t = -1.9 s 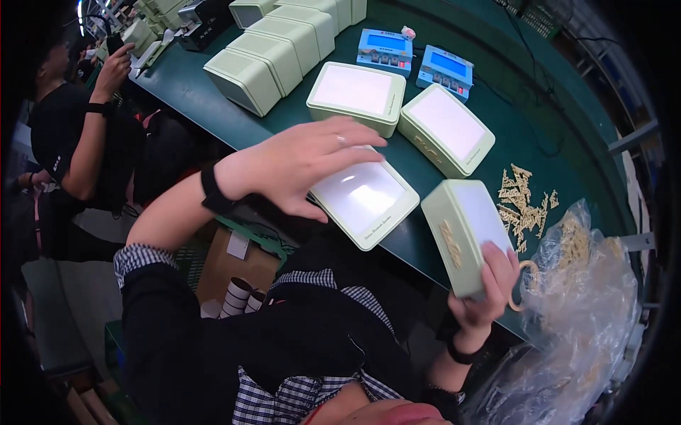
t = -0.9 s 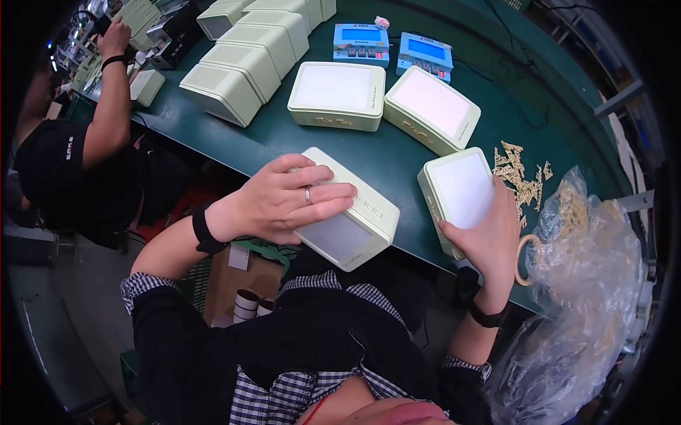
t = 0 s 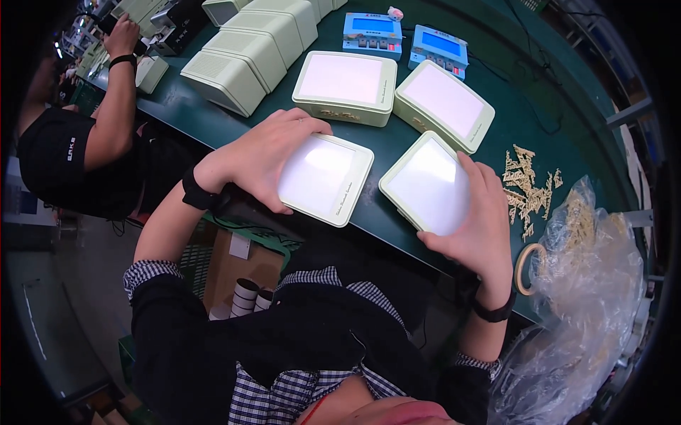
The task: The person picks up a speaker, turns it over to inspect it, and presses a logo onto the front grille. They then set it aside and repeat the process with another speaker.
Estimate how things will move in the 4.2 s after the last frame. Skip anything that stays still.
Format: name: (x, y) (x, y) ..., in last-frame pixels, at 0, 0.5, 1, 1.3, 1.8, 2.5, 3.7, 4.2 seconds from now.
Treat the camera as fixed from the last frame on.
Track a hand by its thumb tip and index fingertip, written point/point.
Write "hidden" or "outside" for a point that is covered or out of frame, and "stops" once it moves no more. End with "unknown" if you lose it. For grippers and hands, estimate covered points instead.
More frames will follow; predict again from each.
pale green speaker: (321, 178) (320, 177) (322, 159) (322, 159) (322, 159) (322, 159) (329, 152) (378, 156)
pale green speaker: (428, 186) (425, 186) (427, 188) (429, 187) (429, 187) (429, 187) (429, 187) (487, 205)
pale green speaker: (444, 105) (444, 105) (444, 105) (444, 105) (444, 111) (444, 247) (523, 141) (492, 116)
left hand: (288, 203)/(327, 131) (288, 202)/(328, 132) (334, 162)/(366, 79) (346, 143)/(366, 88) (419, 123)/(467, 84) (421, 216)/(447, 294) (365, 217)/(402, 171) (427, 219)/(458, 180)
right hand: (434, 230)/(466, 156) (429, 228)/(453, 152) (431, 234)/(451, 159) (425, 231)/(442, 176) (422, 225)/(439, 173) (468, 312)/(441, 187) (550, 129)/(517, 116) (519, 109)/(500, 104)

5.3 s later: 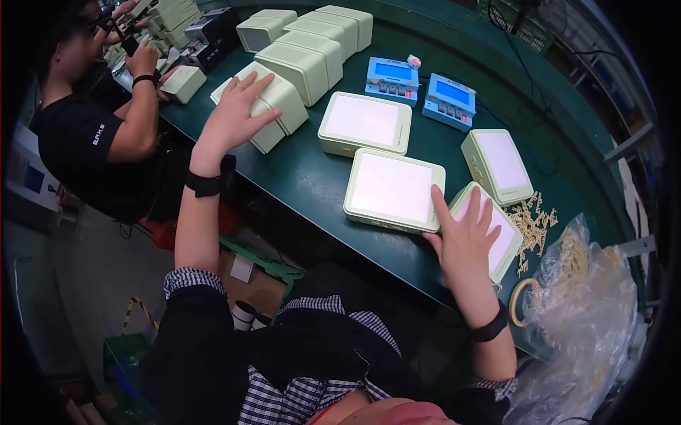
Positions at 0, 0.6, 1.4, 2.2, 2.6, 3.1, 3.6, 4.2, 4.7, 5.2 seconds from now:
pale green speaker: (277, 98) (261, 103) (251, 127) (406, 207) (412, 207) (413, 207) (410, 205) (414, 221) stops
pale green speaker: (250, 117) (233, 124) (227, 154) (392, 249) (398, 249) (401, 250) (397, 248) (382, 258) stops
gold script logo: hidden hidden hidden hidden hidden hidden (458, 246) (409, 260) (416, 207) (407, 212)
gold script logo: hidden hidden hidden hidden hidden hidden (503, 215) (445, 218) (486, 216) (453, 248)
left hand: (277, 110)/(271, 74) (269, 99)/(222, 80) (228, 151)/(232, 89) (354, 256)/(431, 206) (361, 259)/(438, 209) (367, 256)/(444, 209) (380, 274)/(415, 221) (381, 264)/(400, 237) (392, 213)/(394, 193) (385, 213)/(396, 199)
right hand: (436, 237)/(440, 189) (426, 238)/(454, 192) (480, 267)/(507, 246) (554, 309)/(564, 295) (530, 241)/(533, 232) (573, 243)/(576, 241) (494, 229)/(503, 221) (436, 235)/(450, 219) (463, 218)/(469, 177) (422, 227)/(426, 211)

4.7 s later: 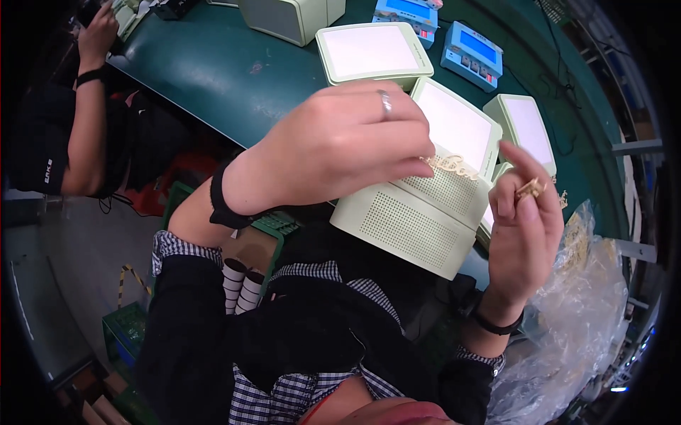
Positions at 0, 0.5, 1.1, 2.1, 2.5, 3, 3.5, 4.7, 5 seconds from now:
pale green speaker: (442, 189) (442, 189) (442, 189) (417, 174) (415, 170) (416, 166) (409, 173) (414, 166) (410, 161)
pale green speaker: (402, 226) (402, 226) (402, 226) (389, 230) (386, 229) (385, 225) (375, 228) (372, 211) (361, 208)
gold script logo: (451, 167) (430, 174) (428, 175) (431, 182) (424, 176) (426, 175) (429, 180) (403, 158) (397, 152)
gold script logo: (530, 190) (481, 220) (472, 229) (482, 205) (479, 216) (484, 210) (479, 208) (499, 164) (500, 162)
left hand: (419, 171)/(425, 146) (403, 169)/(419, 153) (403, 160)/(416, 152) (414, 170)/(427, 141) (416, 168)/(423, 144) (413, 167)/(420, 136) (430, 183)/(417, 158) (437, 183)/(404, 141) (438, 176)/(401, 141)
right hand: (505, 188)/(513, 140) (444, 190)/(452, 172) (441, 196)/(449, 172) (448, 202)/(457, 164) (444, 196)/(450, 173) (445, 189)/(452, 175) (444, 191)/(451, 179) (458, 183)/(479, 169) (459, 175)/(482, 164)

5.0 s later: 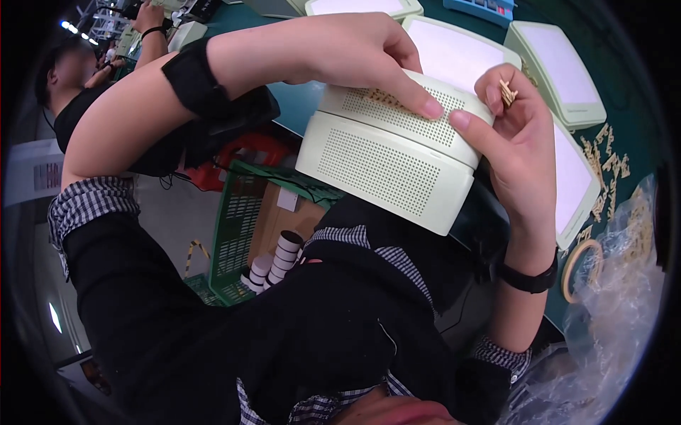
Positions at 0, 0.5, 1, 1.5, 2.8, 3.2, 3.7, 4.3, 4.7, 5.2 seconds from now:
pale green speaker: (383, 170) (383, 165) (391, 167) (435, 174) (435, 174) (435, 174) (438, 167) (415, 160) (382, 156) (375, 151)
gold script logo: (392, 102) (403, 105) hidden hidden (391, 101) (391, 101) (391, 101) (401, 107) (402, 107) (407, 107)
gold script logo: (508, 93) (505, 93) (509, 94) (451, 152) (396, 169) (396, 168) (389, 164) (398, 171) (377, 165) (383, 164)
left hand: (433, 121)/(401, 90) (421, 99)/(411, 89) (420, 118)/(412, 96) (414, 154)/(428, 110) (333, 118)/(342, 102) (338, 123)/(347, 107) (364, 148)/(343, 46) (383, 170)/(355, 71) (396, 166)/(351, 72) (403, 178)/(349, 68)
right hand: (451, 115)/(484, 99) (451, 117)/(480, 101) (452, 119)/(480, 95) (431, 168)/(467, 112) (411, 197)/(375, 161) (414, 197)/(377, 161) (399, 227)/(395, 167) (391, 208)/(446, 111) (387, 203)/(436, 114) (383, 199)/(445, 106)

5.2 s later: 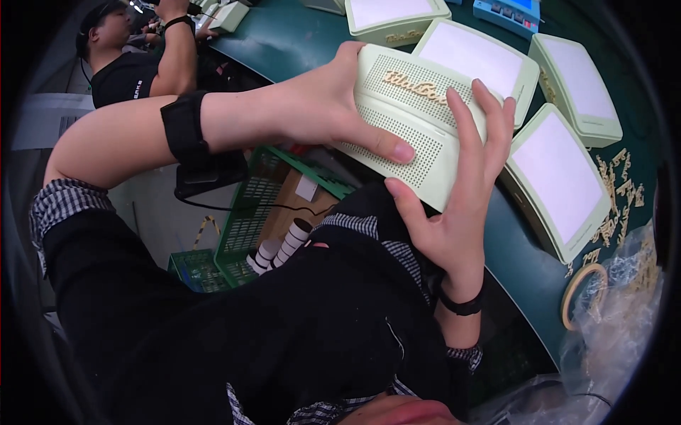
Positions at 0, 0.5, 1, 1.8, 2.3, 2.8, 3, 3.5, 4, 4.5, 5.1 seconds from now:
pale green speaker: (396, 16) (396, 16) (396, 16) (396, 16) (396, 16) (396, 16) (396, 16) (396, 16) (396, 16) (403, 14) outside
pale green speaker: (420, 90) (415, 82) (399, 101) (312, 60) (319, 75) (311, 75) (309, 75) (307, 73) (302, 69) (275, 62) (275, 62)
pale green speaker: (394, 146) (407, 148) (403, 169) (451, 171) (439, 157) (428, 150) (425, 146) (418, 137) (413, 133) (408, 131) (415, 139)
gold script logo: (416, 88) (419, 85) (406, 101) hidden hidden hidden hidden hidden hidden hidden hidden
gold script logo: (394, 146) (400, 147) (386, 160) hidden hidden hidden hidden hidden hidden hidden hidden
left hand: (408, 156)/(374, 58) (391, 147)/(373, 57) (401, 128)/(427, 72) (309, 87)/(324, 36) (309, 112)/(357, 54) (309, 113)/(356, 54) (308, 114)/(356, 54) (308, 116)/(355, 56) (306, 117)/(356, 55) (405, 45)/outside (337, 26)/outside
right hand: (388, 175)/(452, 91) (389, 179)/(459, 90) (409, 202)/(440, 150) (407, 236)/(408, 210) (407, 195)/(459, 109) (407, 192)/(462, 103) (406, 190)/(459, 102) (404, 183)/(454, 97) (403, 183)/(452, 96) (394, 180)/(416, 111) (459, 159)/(479, 120)

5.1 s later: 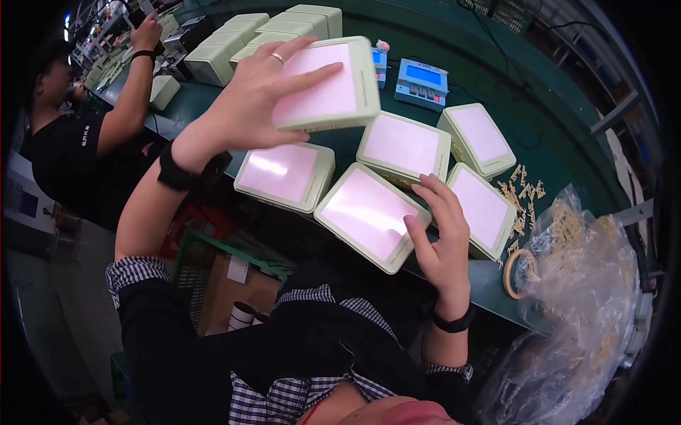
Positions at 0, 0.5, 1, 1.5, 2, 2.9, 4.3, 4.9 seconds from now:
pale green speaker: (404, 149) (404, 149) (418, 128) (409, 245) (411, 259) (498, 261) (521, 311) (512, 325)
pale green speaker: (479, 210) (479, 210) (479, 210) (479, 210) (479, 210) (479, 210) (479, 210) (428, 243)
pale green speaker: (322, 85) (325, 105) stops
pale green speaker: (372, 216) (372, 216) (372, 216) hidden hidden (378, 208) (405, 154) (405, 154)
left hand: (296, 124)/(337, 71) (367, 144)/(402, 100) (396, 164)/(448, 116) (373, 269)/(396, 311) (375, 280)/(400, 320) (356, 236)/(396, 219) (422, 264)/(465, 210) (416, 295)/(436, 264)
right hand: (405, 223)/(414, 192) (421, 248)/(434, 223) (444, 262)/(453, 233) (445, 313)/(398, 198) (436, 318)/(389, 214) (527, 311)/(496, 216) (533, 315)/(529, 266) (530, 321)/(522, 285)

